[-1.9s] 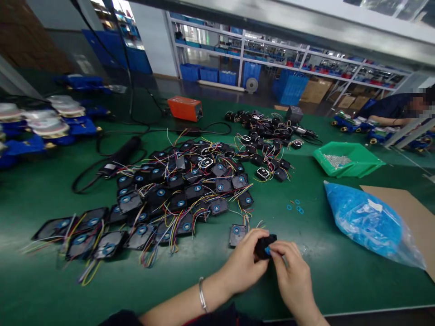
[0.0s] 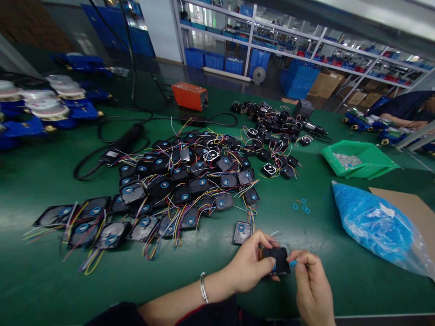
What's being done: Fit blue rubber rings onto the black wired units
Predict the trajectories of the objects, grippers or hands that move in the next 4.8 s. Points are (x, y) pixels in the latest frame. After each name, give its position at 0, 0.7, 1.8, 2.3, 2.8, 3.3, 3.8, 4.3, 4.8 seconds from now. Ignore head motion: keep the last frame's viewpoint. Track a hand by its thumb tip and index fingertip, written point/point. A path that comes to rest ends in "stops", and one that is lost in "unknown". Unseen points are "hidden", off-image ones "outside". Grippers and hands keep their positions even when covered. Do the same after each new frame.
black wired unit: (277, 261) (266, 242) hidden (246, 229) stops
black wired unit: hidden hidden (286, 159) (288, 211) (281, 210) (281, 212) (286, 218) (284, 217) (283, 213)
blue rubber ring: (293, 264) (298, 257) (297, 190) (310, 197) (282, 211) (285, 212) (293, 204) (293, 200) (294, 200)
left hand: (279, 263)/(270, 250) (266, 251)/(261, 239) (303, 160)/(298, 158) (281, 204)/(283, 206) (276, 207)/(279, 205) (281, 210)/(280, 206) (287, 213)/(284, 210) (282, 211)/(285, 208) (281, 209)/(282, 202)
right hand: (301, 265)/(297, 265) (305, 262)/(300, 255) (302, 190)/(296, 190) (318, 198)/(314, 194) (287, 211)/(283, 212) (289, 210)/(286, 210) (297, 202)/(294, 201) (298, 200)/(295, 198) (299, 199)/(295, 197)

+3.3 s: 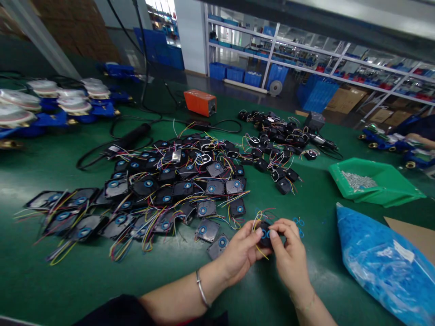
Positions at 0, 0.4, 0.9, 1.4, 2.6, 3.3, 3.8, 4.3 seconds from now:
black wired unit: (264, 235) (267, 244) (265, 241) (264, 236) hidden hidden hidden hidden
black wired unit: (283, 186) (283, 186) (283, 186) (283, 186) (284, 179) (264, 236) (265, 241) (272, 223)
blue rubber ring: (268, 235) (280, 227) (282, 222) (283, 221) (305, 210) (267, 234) (269, 235) hidden
left hand: (263, 233)/(263, 227) (267, 238)/(267, 232) (264, 234)/(269, 230) (261, 231)/(266, 223) (295, 187)/(290, 174) (267, 254)/(269, 216) (265, 256)/(271, 220) (256, 252)/(265, 228)
right hand: (273, 233)/(271, 233) (285, 226)/(282, 223) (288, 223)/(285, 220) (289, 221)/(286, 217) (311, 210)/(308, 207) (273, 231)/(268, 233) (269, 237)/(267, 221) (272, 216)/(267, 212)

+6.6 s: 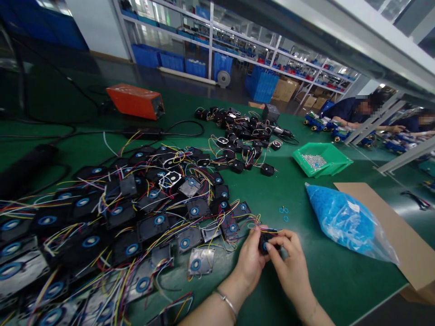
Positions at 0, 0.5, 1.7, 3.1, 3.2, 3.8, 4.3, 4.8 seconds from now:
black wired unit: (267, 169) (267, 169) (263, 203) (266, 233) (265, 233) (265, 236) (263, 240) (252, 230)
blue rubber ring: (266, 246) (261, 238) hidden hidden hidden hidden hidden hidden
blue rubber ring: (285, 218) (285, 218) hidden (284, 218) (283, 224) (271, 236) (254, 232) (246, 229)
left hand: (258, 228)/(266, 229) (254, 225)/(262, 225) (249, 223)/(256, 217) (258, 223)/(264, 224) (257, 223)/(264, 224) (258, 226)/(264, 228) (260, 228)/(262, 233) (247, 228)/(244, 214)
right hand: (272, 247)/(270, 246) (265, 266)/(264, 242) (263, 209)/(264, 192) (286, 218)/(281, 218) (285, 224)/(277, 222) (273, 239)/(266, 220) (280, 233)/(273, 221) (259, 174)/(257, 172)

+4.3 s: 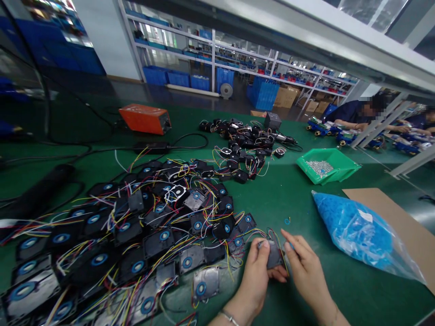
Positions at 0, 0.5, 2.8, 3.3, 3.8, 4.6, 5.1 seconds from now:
black wired unit: (271, 254) (259, 243) (264, 245) stops
black wired unit: hidden hidden hidden hidden (279, 294) (279, 309) (275, 310)
blue rubber ring: (261, 246) (252, 243) hidden hidden hidden hidden hidden
blue rubber ring: hidden hidden (344, 250) hidden hidden (306, 295) (283, 300)
left hand: (267, 242)/(270, 246) (254, 242)/(250, 226) unknown
right hand: (288, 247)/(281, 233) (264, 183)/(262, 182) (345, 251)/(324, 255) (329, 242)/(323, 224) (309, 289)/(301, 281) (305, 298)/(299, 294) (287, 302)/(280, 301)

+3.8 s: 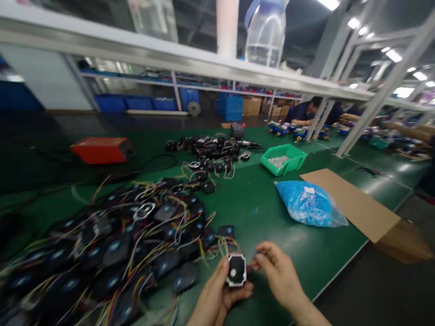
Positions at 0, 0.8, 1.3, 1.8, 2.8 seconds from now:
black wired unit: (237, 270) (236, 281) (235, 284) stops
blue rubber ring: hidden (255, 262) (241, 274) (240, 273) (237, 273)
left hand: (228, 262)/(239, 260) (248, 300)/(234, 258) (235, 296)/(235, 263) (233, 294)/(233, 260) (232, 293)/(233, 259)
right hand: (258, 259)/(256, 255) (253, 264)/(251, 264) (244, 275)/(240, 276) (243, 274)/(239, 274) (237, 277)/(232, 267)

